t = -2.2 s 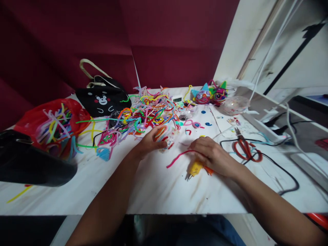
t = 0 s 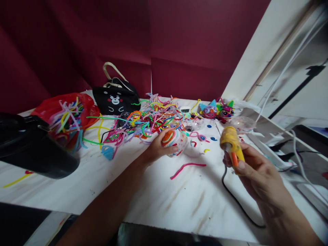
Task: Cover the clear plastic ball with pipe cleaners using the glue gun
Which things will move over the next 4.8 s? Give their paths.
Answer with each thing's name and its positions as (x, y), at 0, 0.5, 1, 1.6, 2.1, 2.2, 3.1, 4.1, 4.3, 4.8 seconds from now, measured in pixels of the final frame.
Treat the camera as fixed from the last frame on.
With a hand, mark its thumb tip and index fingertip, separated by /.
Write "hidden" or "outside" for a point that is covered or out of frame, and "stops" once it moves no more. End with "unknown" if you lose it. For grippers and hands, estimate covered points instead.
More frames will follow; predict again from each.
clear plastic ball with coiled pipe cleaners: (174, 141) (175, 143) (177, 146) stops
yellow glue gun: (232, 144) (217, 150) (219, 157) (220, 164) (221, 164) (221, 165) (223, 168) stops
left hand: (179, 149)/(174, 130) (182, 152)/(175, 130) (185, 157)/(179, 134) (185, 158)/(181, 137) (185, 159)/(182, 139) (184, 158)/(182, 139) (184, 157)/(181, 139) (184, 159)/(181, 139) stops
right hand: (235, 161)/(231, 148) (208, 163)/(211, 160) (208, 166)/(216, 156) (210, 167)/(214, 160) (211, 168)/(214, 160) (211, 169)/(214, 160) (213, 173)/(215, 162) (215, 173)/(218, 162) stops

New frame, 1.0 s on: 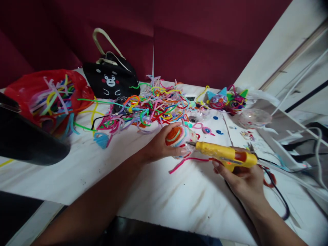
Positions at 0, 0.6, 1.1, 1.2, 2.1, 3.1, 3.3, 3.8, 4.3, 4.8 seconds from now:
yellow glue gun: (228, 155) (228, 163) (229, 163) (229, 165) (230, 167) (232, 169) (233, 167) (233, 169) (232, 173) (231, 175)
left hand: (187, 153)/(182, 125) (187, 154)/(183, 128) stops
right hand: (213, 164)/(224, 154) (215, 166)/(221, 158) (216, 166)/(221, 158) (216, 168)/(222, 159) (217, 172)/(222, 160) (220, 172)/(226, 161) (220, 171)/(227, 159) (219, 173)/(227, 161) (219, 176)/(224, 164) (218, 176)/(220, 166)

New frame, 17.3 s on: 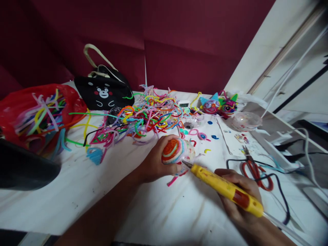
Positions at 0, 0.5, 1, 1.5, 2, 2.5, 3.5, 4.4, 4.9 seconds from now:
clear plastic ball with coiled pipe cleaners: (177, 154) (177, 155) (178, 156) (178, 158) (168, 143) (172, 146) (173, 148) (174, 152) (174, 152)
yellow glue gun: (227, 189) (229, 187) (225, 180) (222, 174) (219, 168) (210, 188) (214, 190) stops
hot pink pipe cleaner: (175, 178) (175, 178) (175, 178) (175, 178) (175, 178) (175, 178) (188, 161) (182, 159) (179, 159)
left hand: (182, 169)/(179, 141) (182, 169)/(179, 142) (182, 170)/(179, 142) (183, 172)/(181, 142) (174, 153)/(168, 131) (177, 158)/(172, 133) (177, 160)/(173, 135) (179, 164)/(177, 137) (178, 162)/(176, 138)

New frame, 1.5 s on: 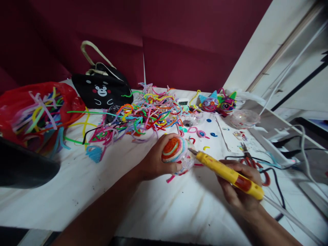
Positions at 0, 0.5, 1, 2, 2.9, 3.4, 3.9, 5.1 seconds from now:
clear plastic ball with coiled pipe cleaners: (177, 154) (167, 141) (171, 143) (172, 145) (173, 149) (173, 149) (172, 149) (174, 155)
yellow glue gun: (221, 170) (218, 165) (209, 184) (213, 187) stops
hot pink pipe cleaner: (174, 177) (174, 177) (174, 177) (187, 157) (181, 155) (178, 155) (178, 156) (184, 159)
left hand: (182, 168)/(180, 139) (173, 150)/(167, 128) (176, 154)/(171, 131) (176, 157)/(172, 133) (178, 160)/(176, 135) (177, 159)/(175, 135) (176, 158)/(176, 135) (174, 168)/(180, 140)

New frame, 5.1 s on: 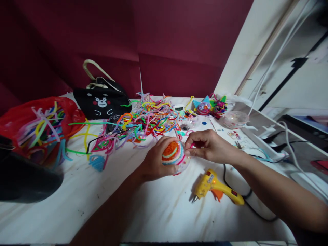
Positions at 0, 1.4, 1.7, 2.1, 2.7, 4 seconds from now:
clear plastic ball with coiled pipe cleaners: (175, 156) (181, 167) (181, 169) (186, 175) (194, 183) (190, 179)
hot pink pipe cleaner: (183, 158) (189, 169) (189, 171) (194, 177) (200, 188) (200, 188)
left hand: (176, 168)/(179, 142) (183, 184)/(186, 150) (183, 186)/(187, 152) (186, 194)/(191, 157) (197, 206)/(200, 166) (190, 203)/(198, 166)
right hand: (183, 154)/(186, 152) (194, 164)/(193, 158) (193, 167)/(193, 158) (199, 174)/(199, 163) (206, 188)/(206, 173) (211, 196)/(203, 173)

